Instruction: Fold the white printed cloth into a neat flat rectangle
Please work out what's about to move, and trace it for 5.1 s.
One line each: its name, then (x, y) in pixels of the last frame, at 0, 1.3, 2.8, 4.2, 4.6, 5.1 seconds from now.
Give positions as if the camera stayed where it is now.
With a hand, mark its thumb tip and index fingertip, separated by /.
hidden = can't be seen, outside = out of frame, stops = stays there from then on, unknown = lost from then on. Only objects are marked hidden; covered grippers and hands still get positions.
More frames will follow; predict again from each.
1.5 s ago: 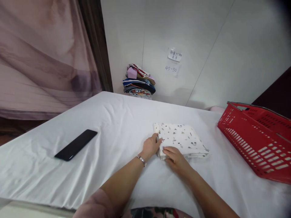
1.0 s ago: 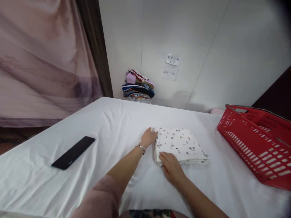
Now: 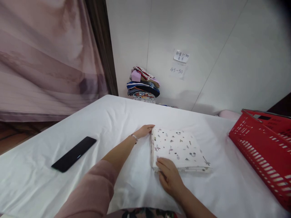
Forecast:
left hand: (151, 129)/(155, 126) (152, 130)/(155, 131) (152, 137)/(156, 137) (153, 153)/(157, 152) (151, 157)/(156, 158) (158, 138)/(158, 132)

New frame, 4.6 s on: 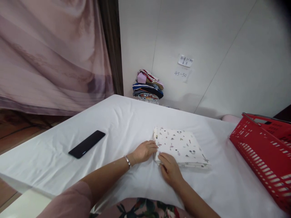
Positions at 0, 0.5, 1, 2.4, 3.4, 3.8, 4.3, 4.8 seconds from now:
white printed cloth: (180, 147) (179, 147) (178, 145) (171, 148) (176, 149) stops
left hand: (154, 151)/(158, 153) (161, 136)/(161, 130) (159, 135)/(157, 128) (163, 145)/(160, 136) (165, 141)/(163, 136) (165, 158)/(166, 149) (159, 162)/(162, 151) (152, 159)/(161, 151)
right hand: (163, 165)/(158, 156) (163, 169)/(154, 158) (168, 164)/(162, 157) (183, 141)/(186, 135) (201, 153)/(198, 149) (205, 168)/(204, 171) (200, 169)/(204, 177) (202, 171)/(202, 177)

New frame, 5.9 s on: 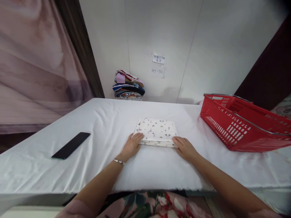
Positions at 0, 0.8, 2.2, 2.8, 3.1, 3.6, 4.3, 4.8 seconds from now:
white printed cloth: (156, 131) (154, 130) (153, 142) (152, 140) stops
left hand: (137, 144)/(144, 136) (138, 141)/(142, 132) (138, 123)/(135, 122) (145, 132)/(144, 125) (145, 131)/(143, 124) (144, 130)/(142, 124) (135, 141)/(132, 134) (135, 141)/(131, 135)
right hand: (179, 147)/(172, 139) (179, 130)/(173, 123) (166, 121)/(167, 120) (155, 131)/(154, 124) (155, 131)/(154, 124) (165, 136)/(166, 131) (171, 141)/(171, 135) (168, 142)/(168, 136)

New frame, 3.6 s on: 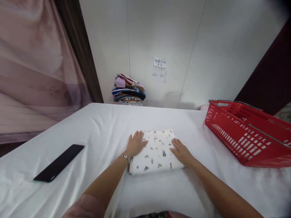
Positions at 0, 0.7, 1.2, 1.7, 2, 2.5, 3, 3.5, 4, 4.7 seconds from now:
white printed cloth: (156, 150) (156, 151) (155, 151) (154, 153) (156, 153) (154, 153) (151, 156) (149, 155) (148, 154) (140, 151)
left hand: (146, 141)/(143, 134) (136, 154)/(133, 146) (137, 155)/(131, 148) (133, 154)/(128, 146) (133, 153)/(128, 148) (132, 148)/(129, 141) (133, 139)/(128, 138) (133, 137)/(129, 131) (126, 139)/(119, 133) (137, 143)/(134, 137)
right hand: (171, 149)/(171, 141) (177, 155)/(177, 147) (174, 156)/(174, 148) unknown

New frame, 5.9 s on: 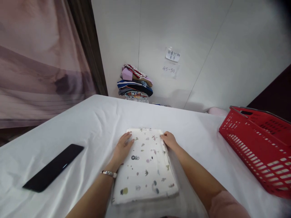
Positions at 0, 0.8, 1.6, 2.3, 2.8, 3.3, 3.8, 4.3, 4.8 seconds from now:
right hand: (162, 136)/(163, 138) (163, 134)/(164, 138) (165, 144)/(167, 148) (164, 137)/(166, 139) (163, 133)/(164, 135) (164, 132)/(164, 135) (165, 134)/(165, 130) (149, 141)/(154, 132) (152, 139)/(158, 131)

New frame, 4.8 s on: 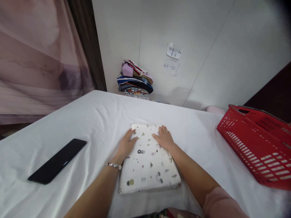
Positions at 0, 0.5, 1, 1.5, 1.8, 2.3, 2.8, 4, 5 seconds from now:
white printed cloth: (149, 157) (149, 156) (149, 157) (149, 157) (149, 156) (148, 153) (142, 141) (141, 142) (140, 141)
left hand: (136, 137)/(135, 130) (136, 137)/(135, 130) (136, 137)/(135, 130) (136, 137)/(135, 130) (136, 136)/(132, 129) (135, 133)/(129, 129) (130, 132)/(124, 127) (160, 129)/(156, 128) (157, 124)/(156, 124)
right hand: (153, 135)/(159, 127) (152, 135)/(157, 127) (146, 136)/(149, 126) (149, 141)/(153, 131) (155, 138)/(157, 130) (161, 136)/(162, 128) (157, 132)/(156, 126) (160, 155)/(161, 142) (160, 155)/(160, 144)

